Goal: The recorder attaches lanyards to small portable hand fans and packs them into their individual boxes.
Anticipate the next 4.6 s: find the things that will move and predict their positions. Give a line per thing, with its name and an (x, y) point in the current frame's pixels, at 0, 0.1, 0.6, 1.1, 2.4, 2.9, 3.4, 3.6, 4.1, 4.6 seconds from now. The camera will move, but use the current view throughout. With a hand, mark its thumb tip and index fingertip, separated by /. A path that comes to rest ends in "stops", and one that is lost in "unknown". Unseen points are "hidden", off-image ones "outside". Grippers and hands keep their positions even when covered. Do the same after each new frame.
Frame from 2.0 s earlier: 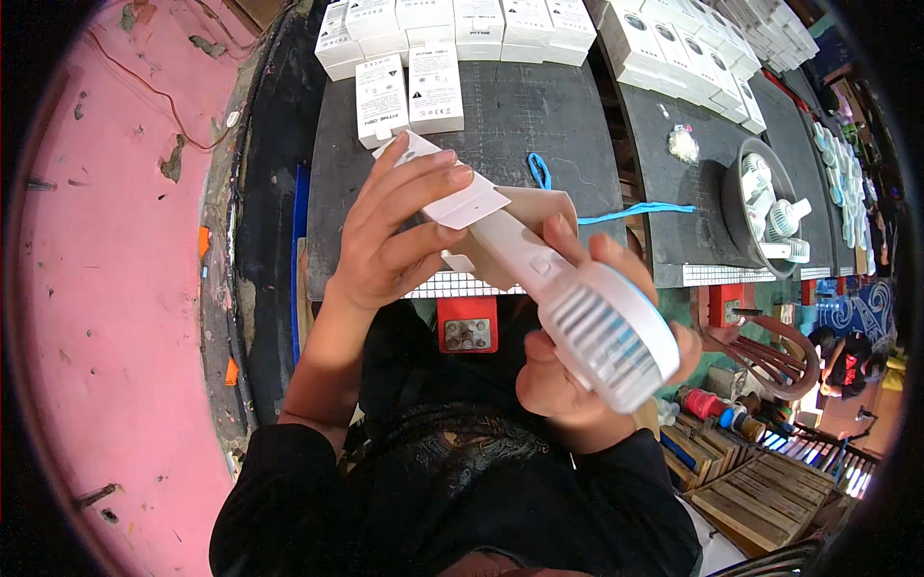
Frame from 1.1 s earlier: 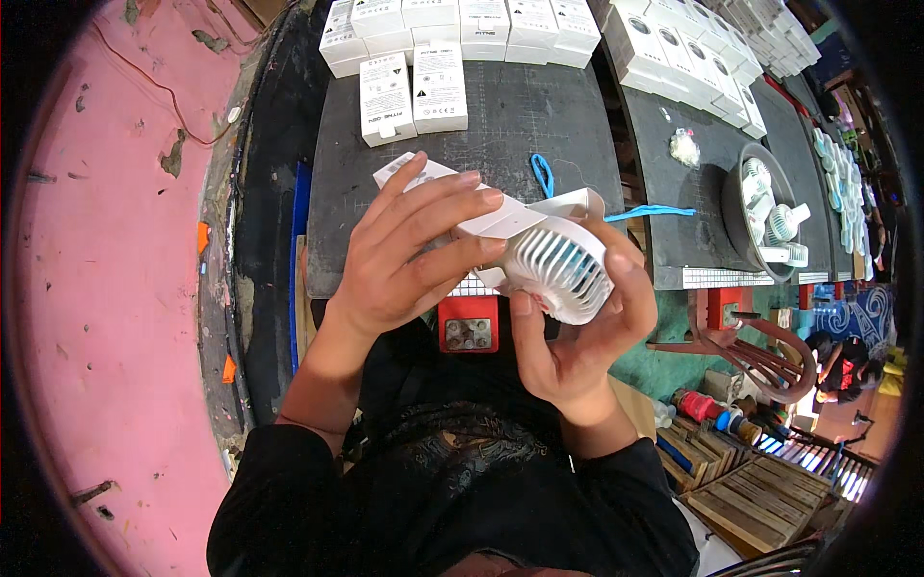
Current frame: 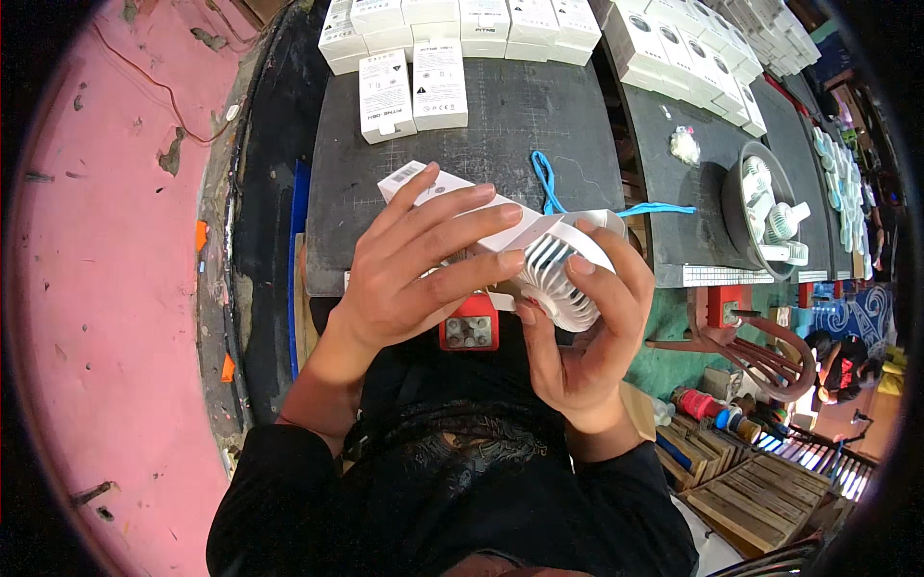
white and blue hand fan: (560, 277) (559, 274) (561, 279) (569, 280) (504, 253) (466, 179) hidden hidden hidden hidden
white cardboard fan box: (474, 224) (474, 224) (474, 232) (474, 230) (522, 233) (483, 166) (502, 107) (504, 105) (502, 114) (516, 118)
left hand: (491, 278)/(521, 255) (491, 279)/(522, 252) (494, 294)/(520, 250) (502, 286)/(532, 264) (511, 284)/(491, 199) (520, 215)/(447, 143) (511, 135)/(501, 104) (513, 134)/(503, 103) (516, 141)/(488, 114) (511, 147)/(494, 77)
right hand: (519, 296)/(567, 254) (517, 299)/(567, 253) (517, 307)/(565, 256) (545, 315)/(598, 265) (509, 296)/(514, 255) (516, 210)/(530, 179) (527, 120)/(521, 72) (516, 110)/(517, 82) (520, 123)/(514, 100) (525, 138)/(509, 109)

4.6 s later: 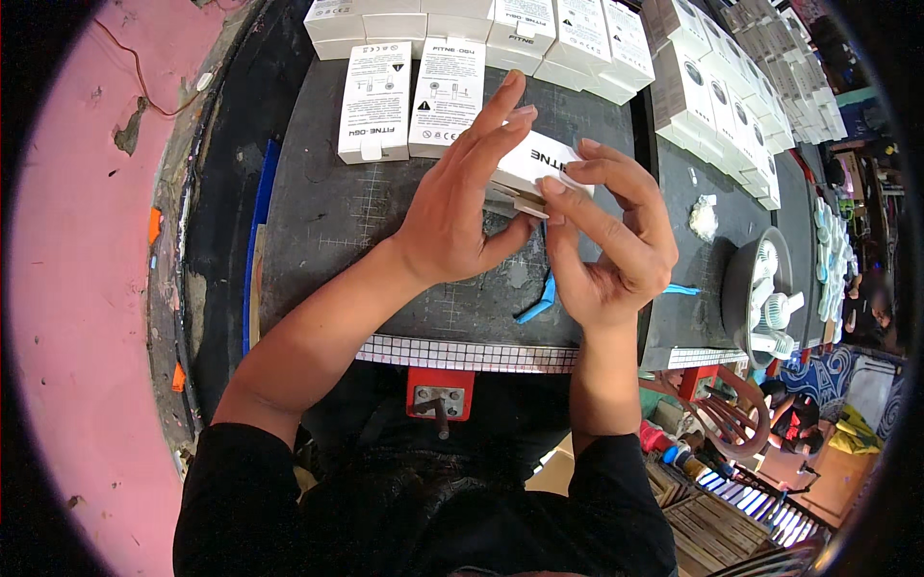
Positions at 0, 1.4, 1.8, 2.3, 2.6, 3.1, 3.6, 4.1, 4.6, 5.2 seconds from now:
white cardboard fan box: (539, 173) (533, 160) (543, 161) (533, 155) (844, 186) (750, 147) (767, 173) stops
white and blue hand fan: (765, 265) (765, 265) (765, 265) (765, 265) (765, 265) (765, 265) (765, 265) (763, 266) (770, 276) (537, 302)
left hand: (524, 209)/(534, 130) (525, 196)/(527, 149) (526, 195)/(526, 157) (458, 164)/(414, 92) (538, 233)/(565, 171) (534, 249)/(561, 198) (533, 245)/(558, 200) (540, 246)/(561, 214) (540, 246)/(555, 224) (490, 151)/(555, 144)
right hand: (549, 214)/(544, 181) (520, 196)/(534, 180) (529, 180)/(569, 157) (582, 180)/(561, 132) (809, 162)/(823, 177) (753, 172)/(755, 173) (791, 235)/(789, 231) (746, 268)/(763, 231) (762, 271)/(772, 239) (570, 259)/(532, 203)

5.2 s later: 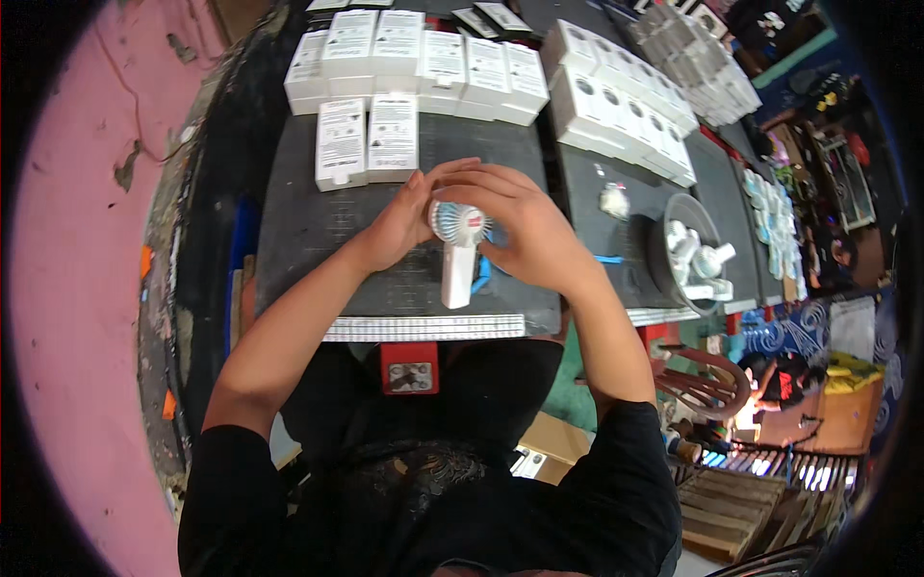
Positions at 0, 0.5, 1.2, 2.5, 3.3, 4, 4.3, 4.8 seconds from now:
white and blue hand fan: (459, 242) (405, 195) (406, 201) (404, 197) (397, 188) (404, 190) (405, 188) (401, 182)
left hand: (422, 164)/(470, 159) (365, 163)/(407, 161) (373, 183)/(407, 168) (381, 193)/(406, 169) (365, 171)/(390, 157) (374, 169)/(401, 158) (381, 168)/(406, 155) (392, 167)/(400, 140)
right hand: (491, 233)/(452, 191) (419, 218)/(434, 188) (422, 220)/(431, 195) (422, 219)/(429, 207) (412, 239)/(418, 228) (617, 202)/(624, 209) (617, 203)/(644, 206) (496, 219)/(505, 189)

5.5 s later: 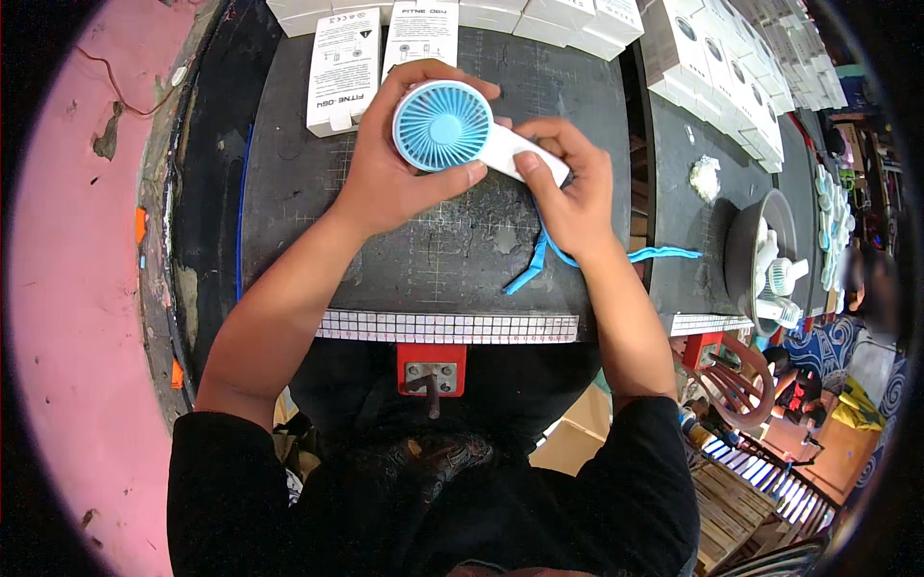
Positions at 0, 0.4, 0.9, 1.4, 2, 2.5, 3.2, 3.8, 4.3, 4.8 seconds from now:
white and blue hand fan: (469, 137) (478, 168) (471, 170) (476, 154) (485, 176) (483, 174) (492, 181) (474, 170) stops
blue lanyard: (560, 255) (560, 255) (560, 255) (554, 249) (553, 227) (557, 230) (572, 218) (554, 194) stops
left hand: (484, 176)/(463, 73) (472, 203)/(502, 145) (466, 191)/(480, 131) (472, 166)/(474, 122) (476, 186)/(490, 165) (477, 189)/(491, 163) (483, 207)/(495, 171) (471, 193)/(483, 158) stops
right hand: (516, 155)/(517, 147) (523, 161)/(533, 137) (531, 157)/(530, 138) (544, 213)/(558, 196) (543, 201)/(539, 188) (528, 200)/(527, 192) (589, 171)/(588, 166) (513, 188)/(516, 157) (512, 186)/(525, 162) (523, 176)/(523, 161)

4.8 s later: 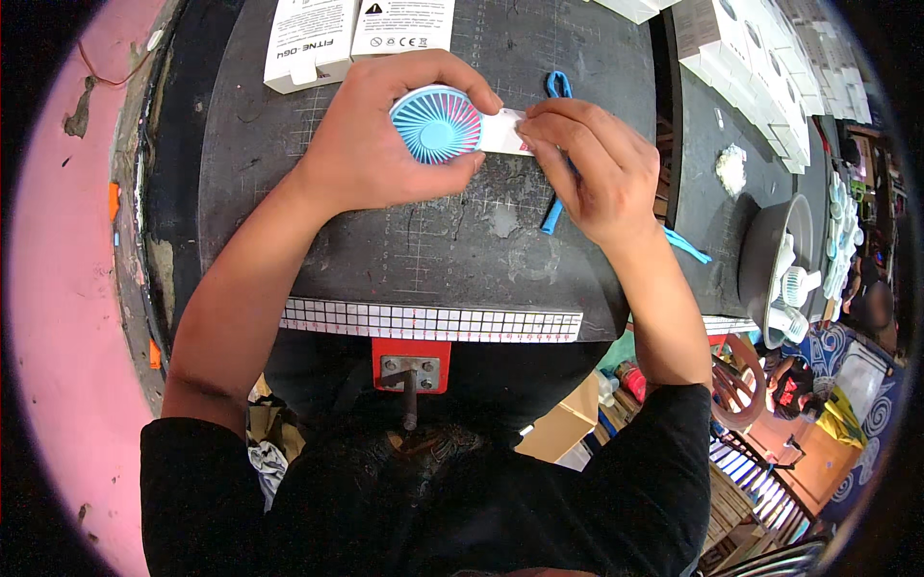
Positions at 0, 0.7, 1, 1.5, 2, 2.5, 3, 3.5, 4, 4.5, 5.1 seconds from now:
white and blue hand fan: (468, 127) (465, 112) (467, 112) (479, 111) (502, 136) (482, 124) (437, 119) (431, 116) (448, 121) (451, 122) (438, 114)
left hand: (463, 155)/(475, 113) (462, 137)/(470, 95) (461, 135)/(468, 94) (465, 144)/(475, 92) (494, 213)/(526, 103) (508, 186)/(530, 88) (400, 72)/(484, 74) (371, 41)/(471, 66) (412, 43)/(488, 73) (419, 38)/(503, 68) (380, 35)/(491, 45)
right hand: (530, 143)/(532, 125) (538, 144)/(544, 139) (541, 158)/(550, 147) (544, 153)/(556, 144) (565, 169)/(578, 154) (514, 158)/(519, 140) (463, 155)/(460, 144) (584, 136)/(603, 131) (729, 172)/(732, 173) (736, 190)/(743, 185) (459, 117)/(469, 69)

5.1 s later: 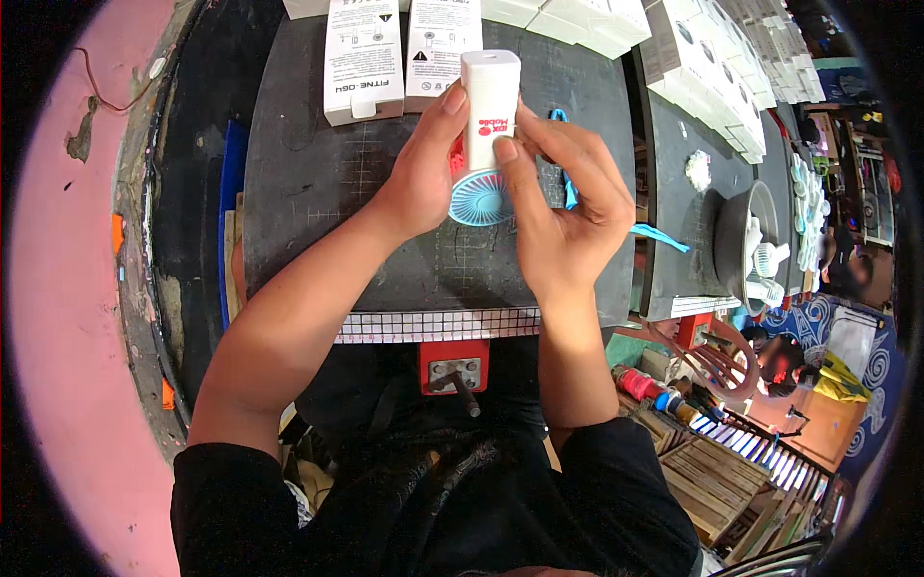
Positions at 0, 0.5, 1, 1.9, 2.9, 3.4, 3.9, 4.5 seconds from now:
right hand: (505, 151)/(518, 116) (521, 136)/(528, 134) (514, 145)/(520, 141) (569, 160)/(569, 160) (705, 189)/(705, 188) (711, 203)/(703, 205) (555, 148)/(561, 123) (567, 128)/(569, 121)

